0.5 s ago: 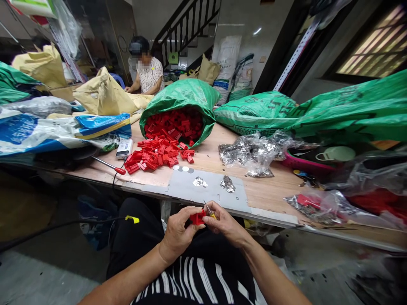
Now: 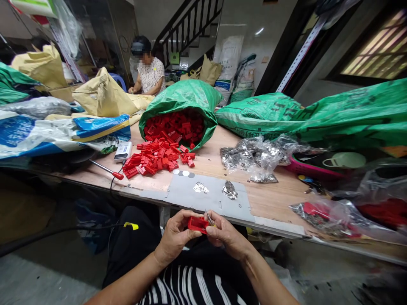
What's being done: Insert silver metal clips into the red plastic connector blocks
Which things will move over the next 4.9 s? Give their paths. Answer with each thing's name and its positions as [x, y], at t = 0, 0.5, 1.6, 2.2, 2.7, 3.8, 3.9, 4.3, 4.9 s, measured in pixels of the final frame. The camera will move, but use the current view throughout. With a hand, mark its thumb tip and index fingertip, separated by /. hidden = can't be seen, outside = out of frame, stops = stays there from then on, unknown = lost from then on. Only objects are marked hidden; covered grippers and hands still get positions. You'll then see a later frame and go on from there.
red plastic connector block: [198, 225] [183, 193] [182, 188] [185, 185] [186, 186] [185, 195] [186, 196] [183, 197] [182, 194]
small yellow-handled screwdriver: [210, 220] [208, 185] [210, 180] [197, 185] [199, 187] [194, 200] stops
left hand: [202, 232]/[200, 218] [185, 196]/[184, 187] [186, 190]/[184, 182] [185, 184]/[183, 174] [186, 186]/[186, 177] [189, 201]/[192, 188] [188, 200]/[191, 190] [188, 201]/[189, 192] [179, 188]/[178, 193]
right hand: [207, 228]/[207, 224] [207, 186]/[205, 187] [206, 181]/[204, 181] [194, 186]/[191, 186] [193, 193]/[192, 187] [197, 200]/[191, 200] [196, 200]/[191, 202] [195, 198]/[190, 196] [190, 199]/[183, 191]

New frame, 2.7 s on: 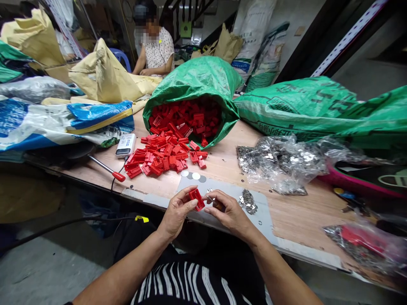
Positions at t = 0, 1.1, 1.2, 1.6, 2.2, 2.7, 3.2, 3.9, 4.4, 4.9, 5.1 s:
red plastic connector block: [196, 199] [194, 205] [195, 206] [192, 208] [191, 210] [187, 202] [191, 206] [191, 207] [192, 213] [194, 217] [195, 221]
small yellow-handled screwdriver: [212, 200] [204, 211] [204, 212] [204, 209] [203, 215] [205, 213] [201, 210] [200, 210] [204, 221] hidden hidden
left hand: [197, 200]/[197, 186] [198, 213]/[202, 198] [197, 212]/[202, 199] [197, 214]/[199, 203] [188, 202]/[187, 207] [195, 209]/[191, 196] [196, 214]/[200, 199] [197, 213]/[198, 200] [189, 205]/[187, 210] [190, 207]/[190, 212] [192, 214]/[190, 219]
right hand: [205, 207]/[203, 199] [208, 212]/[201, 212] [206, 213]/[200, 213] [206, 211]/[200, 207] [202, 218]/[193, 203] [205, 214]/[202, 213] [204, 211]/[198, 211] [203, 212]/[198, 211] [203, 222]/[195, 205] [203, 216]/[194, 213] [205, 215]/[196, 216]

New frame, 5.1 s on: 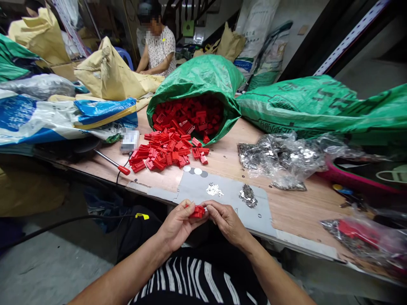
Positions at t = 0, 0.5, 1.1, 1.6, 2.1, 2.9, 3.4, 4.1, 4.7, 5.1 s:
small yellow-handled screwdriver: hidden hidden hidden [207, 209] [259, 202] [256, 204] [242, 198] [225, 202] [211, 205] [222, 199]
small silver metal clip: hidden hidden hidden hidden hidden hidden [232, 198] [211, 200] [203, 201] hidden
left hand: [195, 204]/[193, 210] [190, 222]/[190, 218] [202, 225]/[205, 220] [194, 206]/[196, 192] [195, 204]/[192, 197] [195, 204]/[191, 198] [194, 203]/[189, 189] [200, 207]/[196, 196] [198, 209]/[201, 195] [199, 209]/[200, 197]
right hand: [207, 206]/[198, 208] [211, 195]/[205, 192] [202, 168]/[199, 164] [196, 212]/[189, 197] [252, 202]/[249, 200] [248, 201]/[245, 200] [240, 199]/[236, 195] [216, 202]/[215, 202] [208, 205]/[201, 203] [212, 198]/[210, 197]

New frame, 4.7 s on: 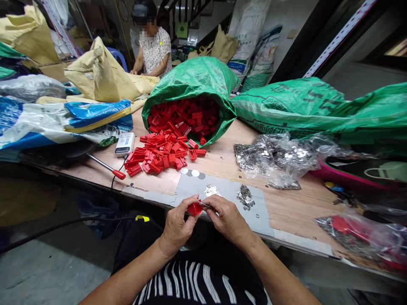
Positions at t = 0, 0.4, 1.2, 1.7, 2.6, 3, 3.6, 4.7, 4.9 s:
red plastic connector block: [195, 208] [195, 208] [198, 219] [200, 222] [190, 205] [190, 203] [197, 203] [191, 202] [191, 202]
small yellow-handled screwdriver: [209, 208] [220, 202] [213, 211] [216, 216] [223, 190] [224, 190] [214, 202] [202, 207] [202, 207]
left hand: [196, 213]/[199, 198] [197, 212]/[198, 200] [201, 224]/[203, 212] [202, 230]/[200, 216] [195, 208]/[191, 199] [195, 206]/[192, 195] [199, 208]/[199, 191] [195, 208]/[198, 193] [195, 208]/[198, 194]
right hand: [206, 207]/[199, 206] [209, 200]/[208, 199] [205, 215]/[207, 211] [212, 224]/[209, 215] [218, 192]/[217, 193] [216, 192]/[214, 192] [202, 203]/[208, 203] [205, 208]/[200, 207] [204, 207]/[201, 208]

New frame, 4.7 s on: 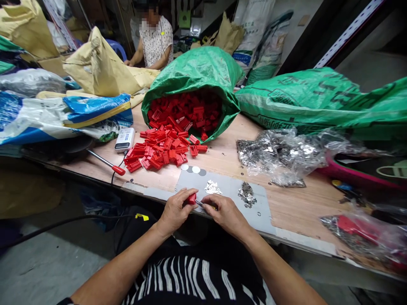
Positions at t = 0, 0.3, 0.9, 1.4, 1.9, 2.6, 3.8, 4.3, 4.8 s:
small yellow-handled screwdriver: [203, 204] [203, 203] [201, 205] [203, 209] hidden hidden [210, 219] [222, 200] [227, 191]
left hand: [195, 204]/[199, 190] [195, 204]/[199, 191] [196, 206]/[196, 196] [186, 196]/[187, 201] [188, 196]/[192, 201] [192, 225]/[191, 212] [189, 195]/[199, 195] [196, 206]/[196, 203] [196, 208]/[195, 202]
right hand: [206, 204]/[201, 204] [205, 204]/[201, 204] [203, 203]/[198, 202] [201, 212]/[192, 198] [202, 210]/[193, 202] [205, 191]/[199, 187] [210, 224]/[198, 225] unknown

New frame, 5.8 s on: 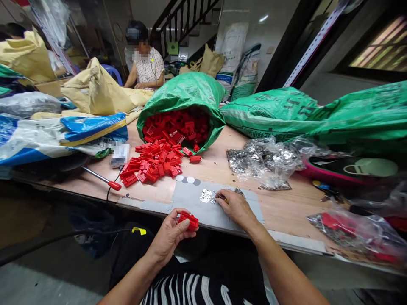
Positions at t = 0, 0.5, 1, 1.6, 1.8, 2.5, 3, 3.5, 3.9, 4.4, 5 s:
red plastic connector block: [188, 221] [188, 218] [187, 214] [189, 217] [189, 218] [191, 213] [191, 216] [191, 215] [195, 222] [194, 220] [198, 228]
small yellow-handled screwdriver: [221, 197] [216, 198] [216, 196] [247, 202] [245, 203] [232, 208] [206, 213] [213, 210] [208, 211] [209, 213] [211, 220]
small silver metal clip: hidden hidden hidden hidden hidden [217, 207] [198, 212] hidden hidden hidden hidden
left hand: [190, 219]/[189, 214] [190, 219]/[188, 211] [193, 220]/[189, 208] [192, 222]/[189, 211] [193, 223]/[191, 212] [196, 220]/[191, 208] [197, 222]/[196, 208] [197, 222]/[195, 208] [199, 225]/[202, 212] [199, 226]/[199, 213] [200, 234]/[200, 221]
right hand: [219, 197]/[217, 198] [214, 200]/[214, 201] [214, 199]/[214, 200] [243, 203]/[241, 204] [240, 205]/[240, 205] [222, 207]/[222, 209] [202, 213]/[198, 214] [203, 210]/[201, 210] [199, 215]/[204, 215] [199, 218]/[204, 215] [206, 230]/[206, 223]

